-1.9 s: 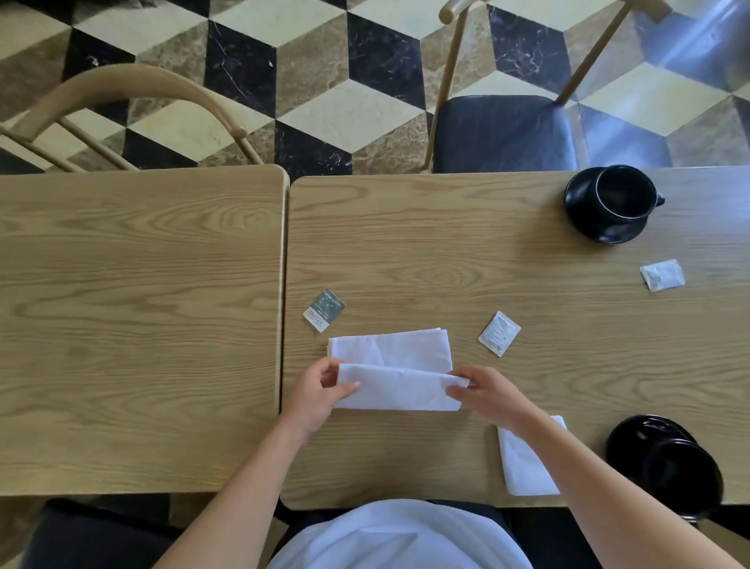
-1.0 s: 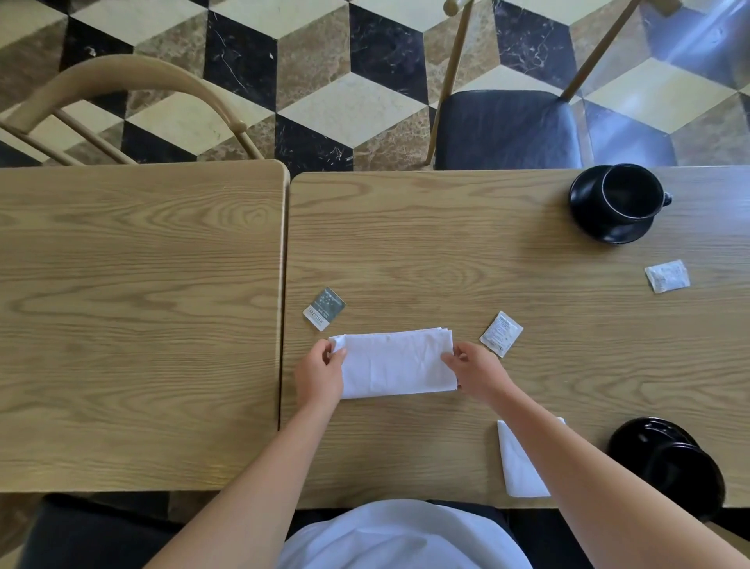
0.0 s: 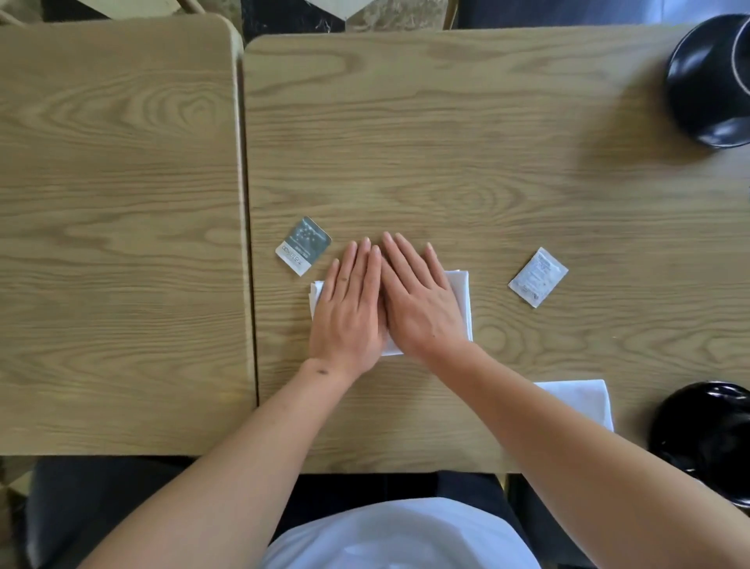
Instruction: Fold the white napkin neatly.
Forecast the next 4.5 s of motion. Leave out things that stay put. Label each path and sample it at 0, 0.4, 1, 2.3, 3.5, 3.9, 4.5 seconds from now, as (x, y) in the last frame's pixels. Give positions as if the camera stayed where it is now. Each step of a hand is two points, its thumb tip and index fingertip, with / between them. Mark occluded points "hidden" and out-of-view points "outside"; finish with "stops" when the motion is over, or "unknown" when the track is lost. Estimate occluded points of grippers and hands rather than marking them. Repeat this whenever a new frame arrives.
white cloth napkin: (390, 313) (390, 318) (382, 366) (396, 343) (392, 315) (396, 313) (386, 313)
left hand: (379, 295)/(367, 250) (355, 346)/(357, 303) (401, 376)/(407, 368) (371, 370)/(380, 362) (369, 295)/(355, 326) (364, 284)/(352, 309) (366, 285)/(355, 288)
right hand: (384, 287)/(380, 247) (432, 292)/(429, 265) (420, 350)/(428, 355) (423, 369)/(409, 357) (420, 314)/(448, 334) (424, 289)/(433, 311) (396, 276)/(394, 284)

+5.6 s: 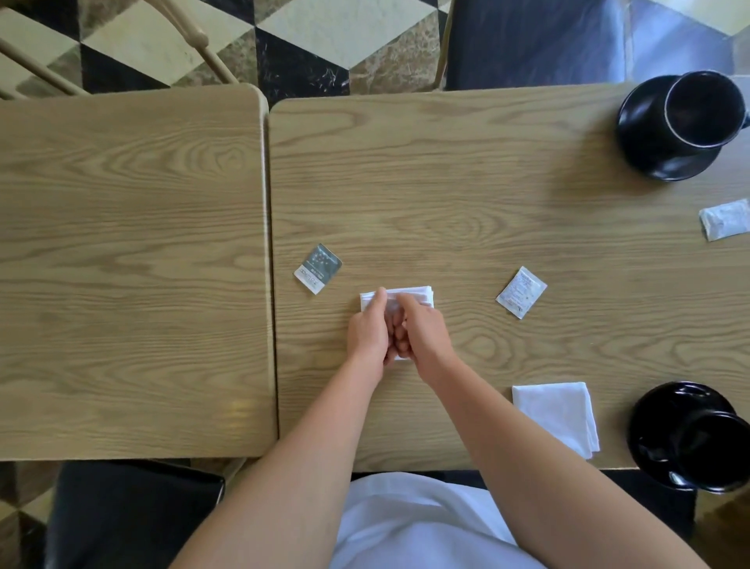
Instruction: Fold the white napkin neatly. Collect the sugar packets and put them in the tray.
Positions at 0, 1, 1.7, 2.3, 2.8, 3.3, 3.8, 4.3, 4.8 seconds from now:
white cloth napkin: (397, 317) (399, 324) (566, 384) outside outside stops
green and white sugar packet: (318, 269) (318, 269) (318, 269) (318, 269) (318, 269) (318, 269) (318, 269) (317, 264) (347, 266)
left hand: (385, 290)/(394, 325) (387, 334)/(373, 342) (541, 392)/(537, 349) (741, 226)/outside outside outside (494, 337)/(495, 330) (317, 270)/(292, 255) (348, 266)/(343, 267)
right hand: (399, 303)/(400, 325) (417, 330)/(434, 345) (613, 390)/(595, 394) outside outside outside (560, 314)/(560, 310) (523, 292)/(553, 307) (506, 285)/(508, 294)

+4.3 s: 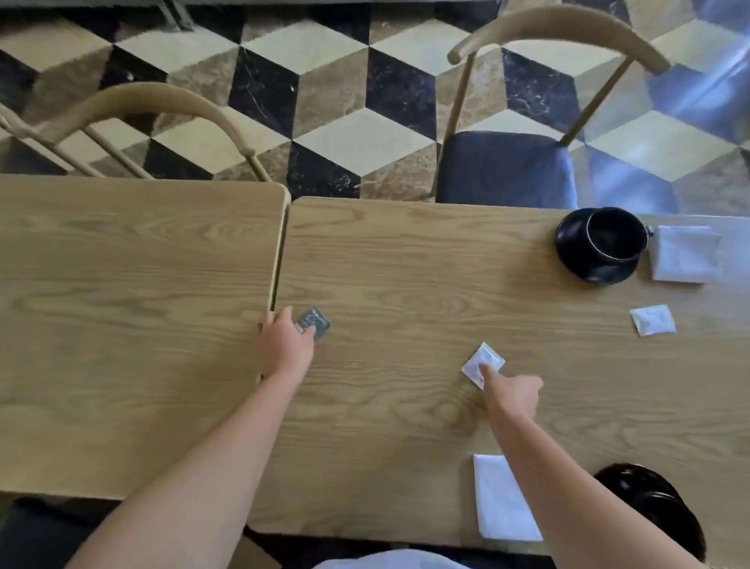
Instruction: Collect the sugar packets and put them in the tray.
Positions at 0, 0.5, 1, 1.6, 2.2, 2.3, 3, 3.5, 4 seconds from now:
green and white sugar packet: (311, 325) (336, 329) (494, 446) outside outside outside outside outside outside
white sugar packet: (483, 365) (474, 362) (511, 463) outside outside outside outside outside outside
left hand: (310, 329)/(290, 315) (336, 328)/(332, 329) (516, 436)/(515, 456) outside outside outside outside outside outside
right hand: (484, 366)/(512, 383) (469, 358)/(472, 366) (512, 468)/(510, 469) outside outside unknown

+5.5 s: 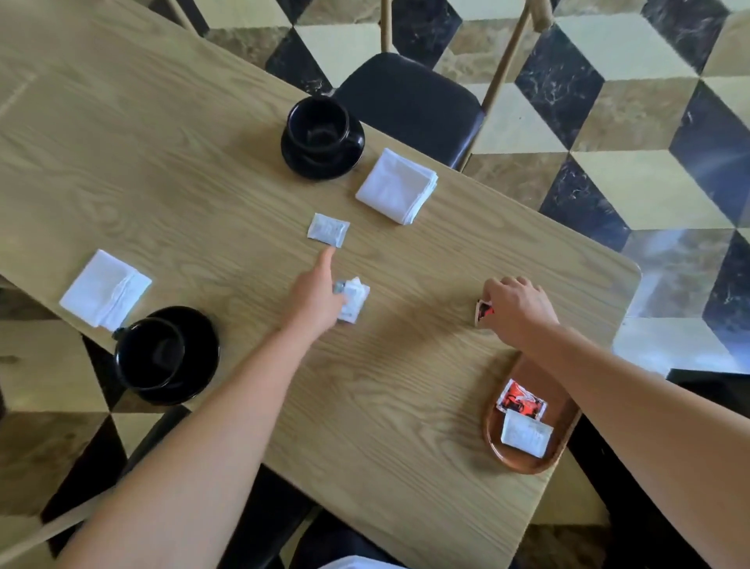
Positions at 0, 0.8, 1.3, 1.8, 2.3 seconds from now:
white sugar packet: (354, 299) (338, 241) (453, 309) (549, 426) (563, 383)
white sugar packet: (328, 230) (332, 247) (451, 330) (538, 444) (560, 396)
green and white sugar packet: (341, 291) (393, 304) (431, 314) hidden hidden
red and black packet: (485, 312) (487, 322) (491, 351) (556, 443) (564, 386)
left hand: (340, 296)/(331, 250) (335, 242)/(325, 216) (451, 325)/(450, 319) (537, 435)/(544, 431) (561, 405)/(560, 399)
right hand: (486, 316)/(488, 298) (477, 317)/(493, 317) (494, 349)/(486, 351) (566, 437)/(562, 428) (580, 386)/(575, 373)

